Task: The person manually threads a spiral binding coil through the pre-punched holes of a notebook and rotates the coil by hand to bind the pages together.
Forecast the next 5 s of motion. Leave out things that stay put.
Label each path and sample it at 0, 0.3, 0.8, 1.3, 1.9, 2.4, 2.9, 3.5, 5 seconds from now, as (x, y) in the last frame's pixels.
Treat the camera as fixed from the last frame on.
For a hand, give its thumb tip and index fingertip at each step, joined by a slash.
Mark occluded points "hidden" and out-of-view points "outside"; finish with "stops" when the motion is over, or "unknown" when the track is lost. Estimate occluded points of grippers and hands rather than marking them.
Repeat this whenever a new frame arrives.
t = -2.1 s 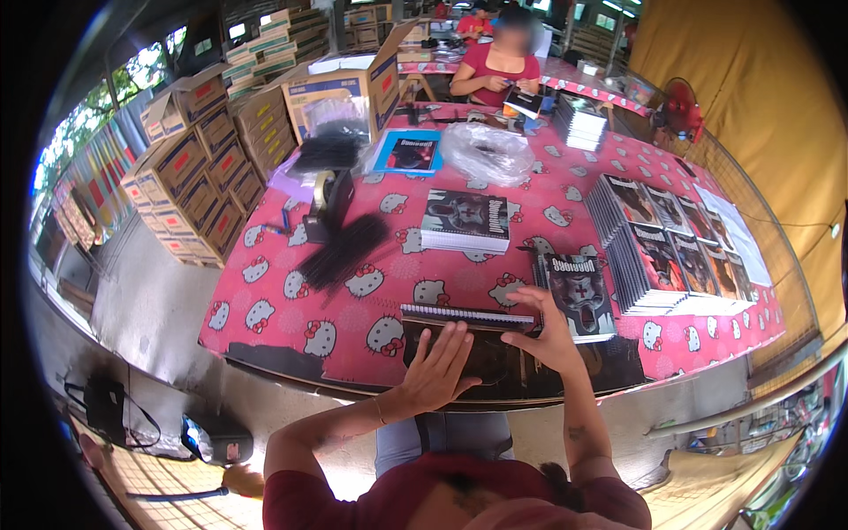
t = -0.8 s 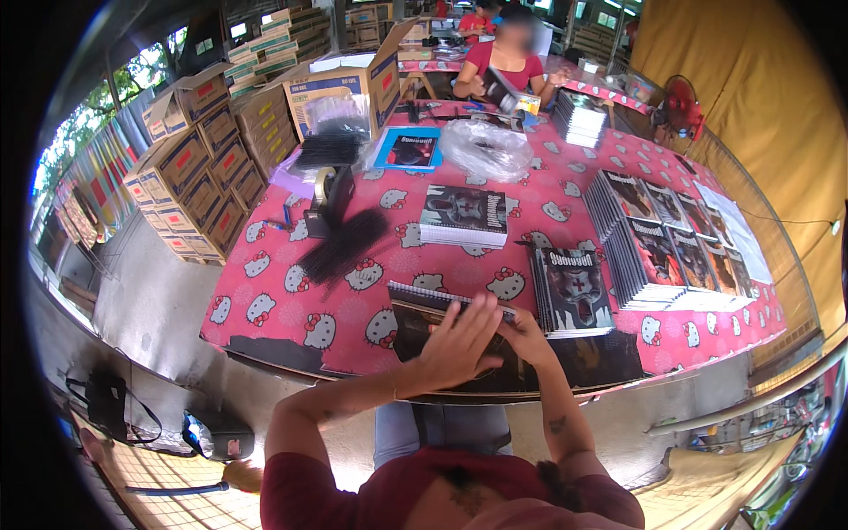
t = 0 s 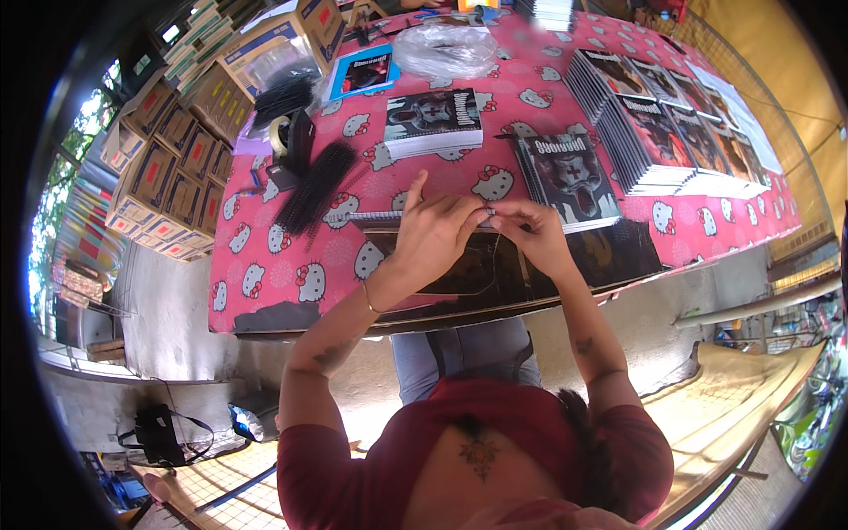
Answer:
Warriors notebook: (421, 223) (421, 221) (522, 120) (569, 180) stops
Warriors notebook: (432, 115) (432, 115) (432, 115) (432, 115) (427, 114) (456, 191) (438, 224) (459, 213) (453, 211)
black spiral coil: (421, 215) (422, 216) (490, 93) (530, 187) stops
black spiral coil: hidden hidden hidden hidden hidden hidden hidden (337, 192) (352, 238)
left hand: (480, 216)/(476, 207) (477, 210)/(470, 209) (471, 114)/(484, 90) (533, 206)/(556, 205) (410, 148)/(420, 136) (437, 168)/(447, 154) (355, 223)/(357, 204) (359, 193)/(355, 173) (379, 224)/(377, 216)
right hand: (493, 222)/(490, 206) (495, 213)/(495, 213) (600, 212)/(620, 180) (596, 226)/(614, 194) (578, 205)/(595, 173) (498, 219)/(504, 208) (471, 234)/(485, 196) (489, 225)/(499, 193) (400, 215)/(398, 209)

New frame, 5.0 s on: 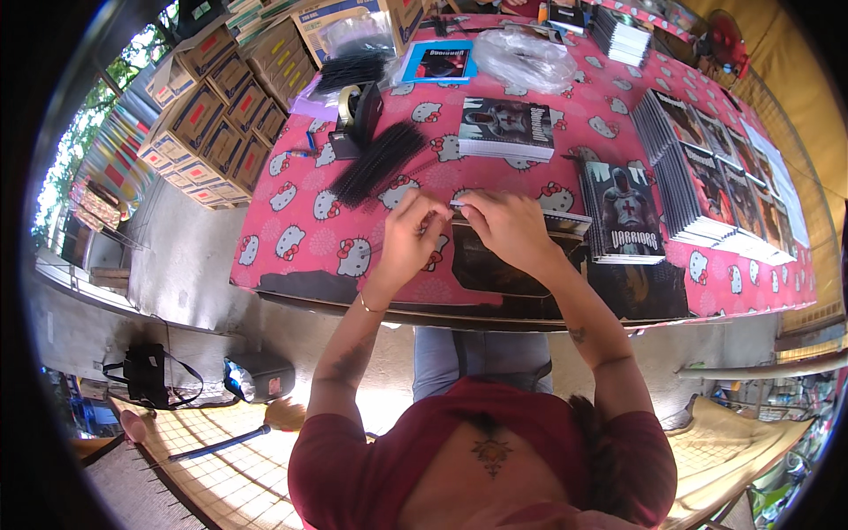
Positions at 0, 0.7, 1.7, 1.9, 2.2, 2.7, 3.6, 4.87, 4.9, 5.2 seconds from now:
Warriors notebook: (519, 219) (521, 220) (518, 219) (524, 214) (519, 215) (519, 220) (516, 226) (486, 225) stops
black spiral coil: (415, 223) (412, 213) (433, 206) (443, 200) (453, 200) (484, 207) (520, 219) (493, 216) stops
left hand: (445, 214)/(445, 206) (456, 211)/(456, 194) (496, 234)/(463, 183) (489, 218)/(451, 165) (496, 244)/(469, 193) (504, 209)/(472, 155) (511, 234)/(513, 209) (537, 268)/(527, 214) (536, 284)/(529, 231) (537, 280)/(532, 229)
right hand: (469, 211)/(467, 204) (476, 213)/(474, 204) (494, 209)/(495, 207) (495, 210)/(496, 208) (497, 215)/(490, 204) (518, 222)/(508, 204) (535, 236)/(535, 222) (521, 244)/(514, 224) (522, 244)/(515, 225) (533, 234)/(532, 216)

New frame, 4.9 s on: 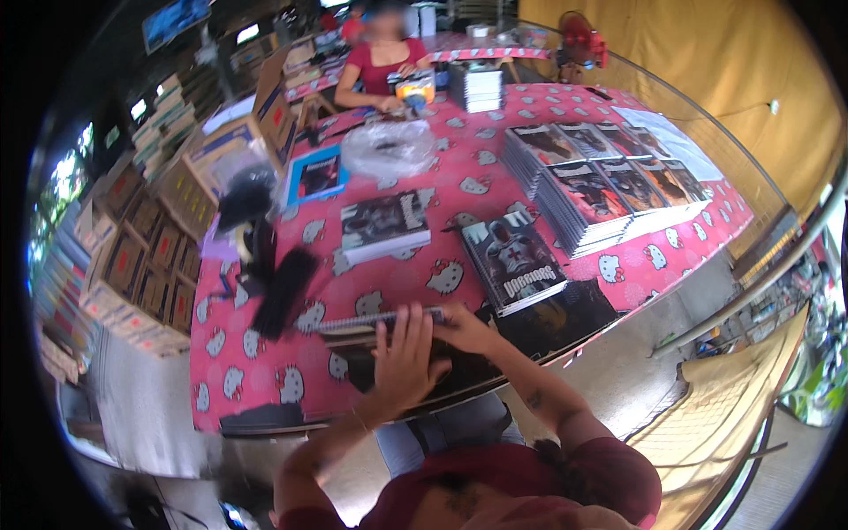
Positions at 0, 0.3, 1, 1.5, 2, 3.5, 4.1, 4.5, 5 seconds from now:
Warriors notebook: (379, 326) (372, 327) (374, 329) (443, 278) (522, 247) (512, 256) stops
Warriors notebook: (384, 220) (384, 220) (384, 220) (384, 220) (384, 220) (389, 276) (404, 300) (414, 308) (405, 319)
black spiral coil: (376, 319) (371, 321) (373, 323) (419, 287) (480, 266) stops
left hand: (446, 360)/(420, 317) (441, 358)/(418, 316) (418, 317)/(412, 312) (449, 269)/(452, 244) (524, 197)/(511, 174) (336, 251)/(346, 234) (360, 297)/(373, 280) (374, 308)/(388, 289) (323, 311)/(321, 302)
right hand: (421, 329)/(409, 314) (424, 319)/(418, 303) (442, 312)/(437, 311) (462, 344)/(485, 253) (552, 230)/(549, 198) (421, 303)/(425, 266) (429, 322)/(433, 303) (439, 325)/(442, 306) (435, 325)/(439, 300)

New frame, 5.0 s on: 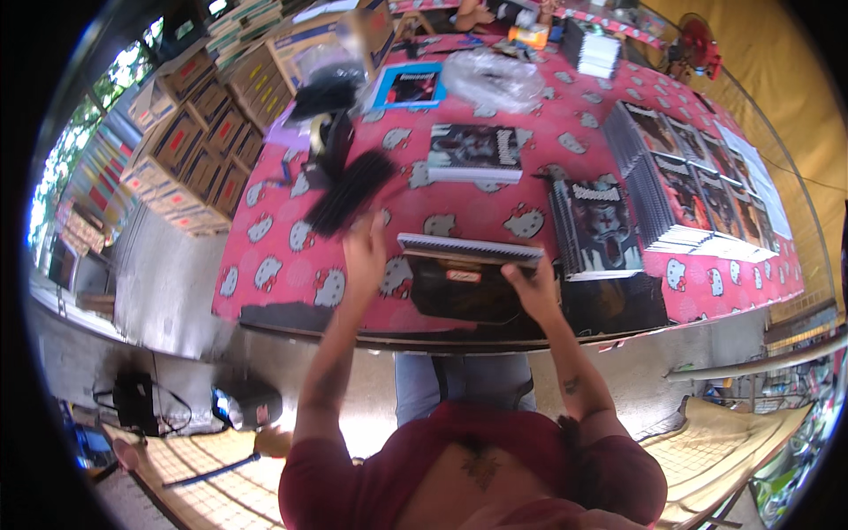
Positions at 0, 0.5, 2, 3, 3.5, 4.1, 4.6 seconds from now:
black spiral coil: hidden (360, 196) (361, 258) (361, 264) (363, 256) (368, 253) (383, 253)
left hand: (385, 220)/(383, 211) (377, 185)/(375, 176) (378, 247)/(378, 230) (390, 242)/(383, 247) (407, 251)/(403, 236) (419, 246)/(410, 234) (448, 294)/(415, 247)
right hand: (502, 267)/(512, 242) (502, 264)/(513, 239) (424, 264)/(418, 241) (407, 247)/(415, 243) (420, 246)/(422, 238) (443, 243)/(445, 240) (442, 245)/(445, 242)

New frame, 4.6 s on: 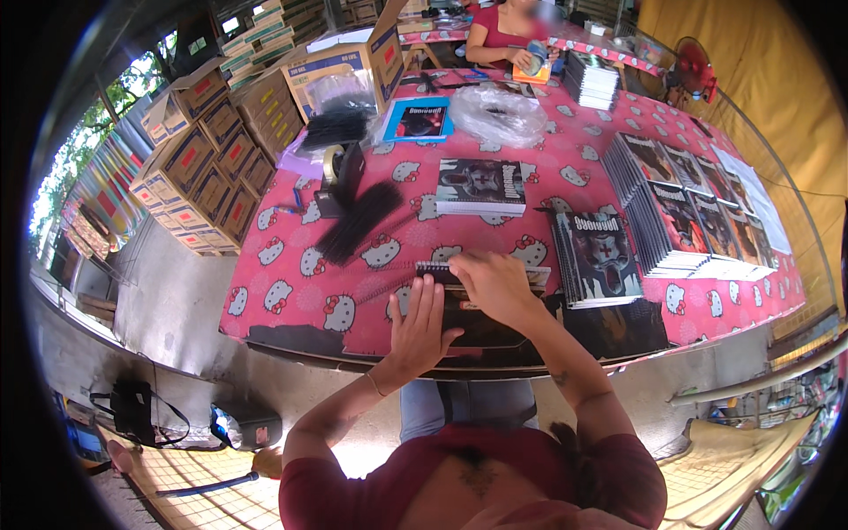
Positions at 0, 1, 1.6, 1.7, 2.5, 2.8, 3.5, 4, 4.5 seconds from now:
Warriors notebook: (482, 276) (489, 276) (489, 285) (492, 284) (472, 281) (472, 280) (476, 282) (531, 258) (603, 254)
black spiral coil: (401, 278) (431, 270) (455, 278) (471, 277) (473, 272) (472, 272) (477, 276) (522, 224) (568, 258)
left hand: (462, 320)/(432, 274) (485, 315)/(470, 263) (493, 334)/(484, 287) (487, 310)/(486, 269) (504, 315)/(499, 255) (510, 331)/(511, 272) (519, 284)/(519, 278) (496, 237)/(505, 220) (563, 270)/(586, 273)
right hand: (458, 274)/(461, 271) (494, 281)/(486, 266) (522, 293)/(534, 243) (519, 294)/(524, 262) (506, 291)/(502, 287) (505, 293)/(498, 277) (534, 284)/(528, 276) (610, 271)/(618, 254) (619, 300)/(634, 275)

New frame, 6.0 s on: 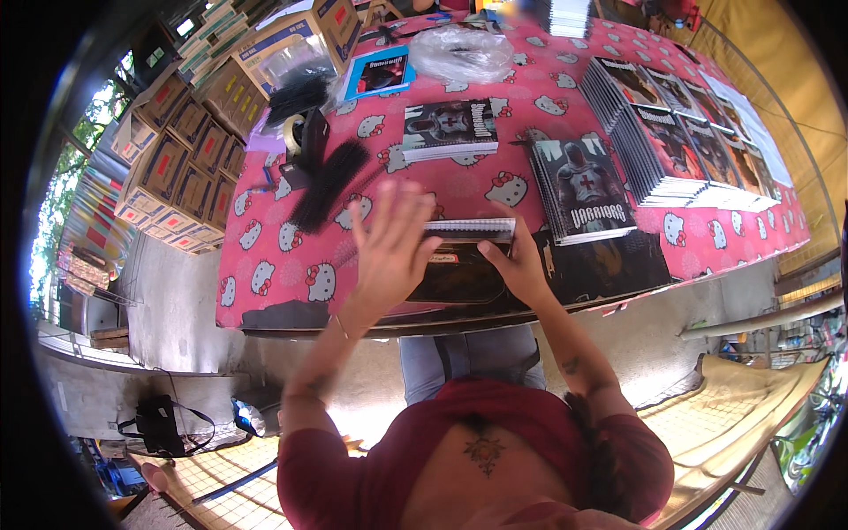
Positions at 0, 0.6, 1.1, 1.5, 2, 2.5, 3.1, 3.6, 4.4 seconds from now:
Warriors notebook: (448, 232) (448, 229) (460, 224) (460, 223) (465, 225) (464, 222) (464, 222) (463, 222) (453, 223)
black spiral coil: hidden (355, 201) (364, 256) (360, 251) (362, 252) (359, 237) (359, 238) (363, 230) (390, 223)
left hand: (417, 223)/(411, 188) (370, 206)/(368, 196) (383, 242)/(381, 231) (383, 233)/(377, 233) (387, 233)/(382, 230) (397, 232)/(392, 220) (396, 233)/(393, 220) (410, 233)/(396, 213) (449, 248)/(408, 204)
right hand: (478, 245)/(493, 202) (472, 232)/(481, 194) (404, 225)/(408, 221) (404, 228)/(405, 221) (405, 228)/(407, 219) (409, 229)/(408, 221) (413, 231)/(414, 224) (432, 219)/(436, 221) (463, 224)/(451, 210)

